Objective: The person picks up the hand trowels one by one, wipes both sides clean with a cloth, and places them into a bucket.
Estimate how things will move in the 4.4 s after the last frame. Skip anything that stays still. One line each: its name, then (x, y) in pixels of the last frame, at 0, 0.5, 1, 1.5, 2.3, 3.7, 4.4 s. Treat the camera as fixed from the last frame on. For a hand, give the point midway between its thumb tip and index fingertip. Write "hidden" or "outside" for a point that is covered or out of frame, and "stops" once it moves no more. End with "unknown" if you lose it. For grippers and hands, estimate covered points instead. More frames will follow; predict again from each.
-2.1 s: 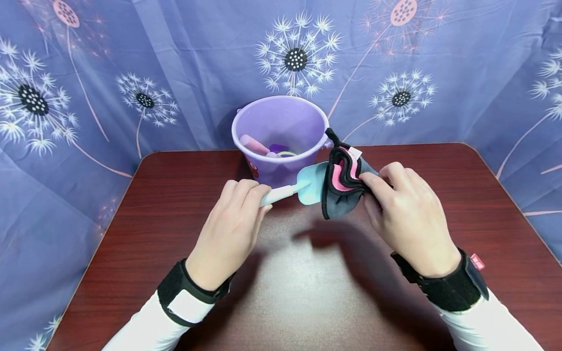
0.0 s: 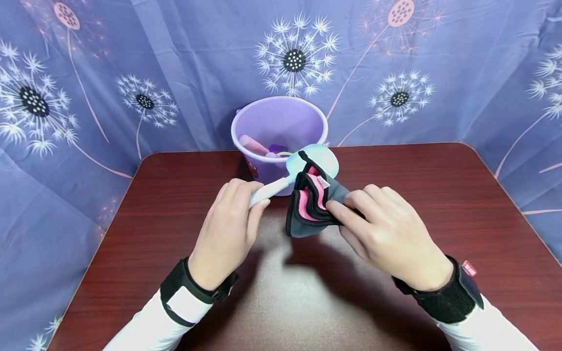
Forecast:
light blue trowel with white handle: (289, 179) (289, 189) (296, 197) stops
gray and pink cloth with black trim: (313, 203) (319, 194) (329, 187) (339, 178) (350, 167) (335, 180) (325, 188)
left hand: (268, 194) (274, 203) (280, 210) (278, 212) (271, 211) (286, 215) (285, 212)
right hand: (340, 208) (345, 198) (355, 189) (367, 179) (380, 169) (357, 189) (349, 191)

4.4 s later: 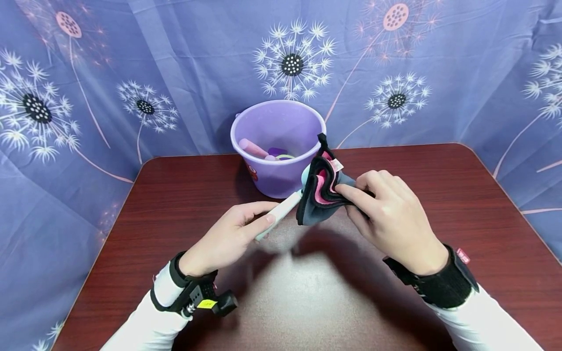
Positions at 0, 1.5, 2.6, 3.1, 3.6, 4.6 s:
light blue trowel with white handle: (294, 199) (290, 199) (288, 188) (289, 186) (287, 184) (290, 198)
gray and pink cloth with black trim: (323, 189) (339, 183) (336, 174) (326, 183) (312, 197) (316, 202)
left hand: (285, 214) (269, 215) (271, 211) (276, 207) (276, 206) (282, 218)
right hand: (347, 192) (361, 179) (360, 180) (347, 192) (336, 201) (340, 202)

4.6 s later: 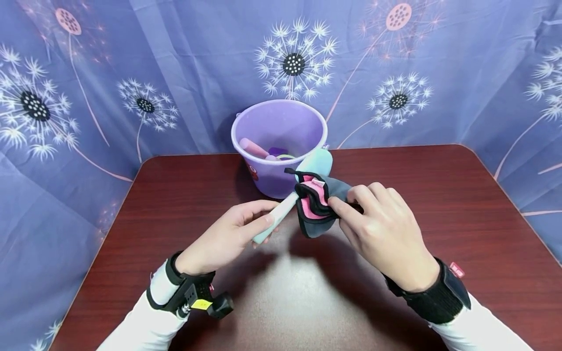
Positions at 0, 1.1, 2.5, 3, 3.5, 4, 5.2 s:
light blue trowel with white handle: (292, 199) (303, 211) (304, 206) (301, 207) (301, 205) stops
gray and pink cloth with black trim: (318, 203) (339, 191) (348, 177) (336, 187) (331, 189) (330, 188) (350, 175)
left hand: (283, 219) (287, 230) (287, 226) stops
right hand: (342, 203) (363, 183) (374, 178) (362, 185) (353, 189) (351, 190) (377, 175)

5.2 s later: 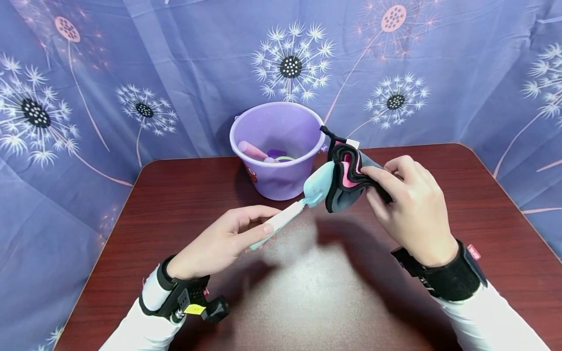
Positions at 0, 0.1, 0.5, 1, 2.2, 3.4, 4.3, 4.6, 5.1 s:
light blue trowel with white handle: (301, 204) (301, 204) (301, 201) (303, 202) (274, 182) (251, 129) (264, 146) (269, 153) (274, 156)
gray and pink cloth with black trim: (348, 175) (348, 174) (350, 172) (344, 181) (335, 191) (336, 210) (339, 221) stops
left hand: (283, 224) (283, 223) (283, 221) (287, 222) (248, 191) (226, 134) (260, 147) (265, 149) (268, 153)
right hand: (374, 176) (374, 176) (373, 176) (363, 186) (357, 192) (359, 211) (360, 221) stops

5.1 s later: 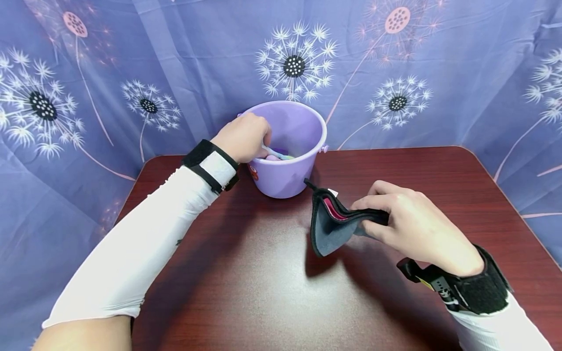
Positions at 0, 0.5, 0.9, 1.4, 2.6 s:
gray and pink cloth with black trim: (338, 220) (337, 220) (336, 219) (349, 197) (334, 167)
left hand: (270, 152) (271, 150) (268, 140) (252, 142) (264, 215)
right hand: (358, 219) (358, 220) (358, 219) (370, 200) (348, 171)

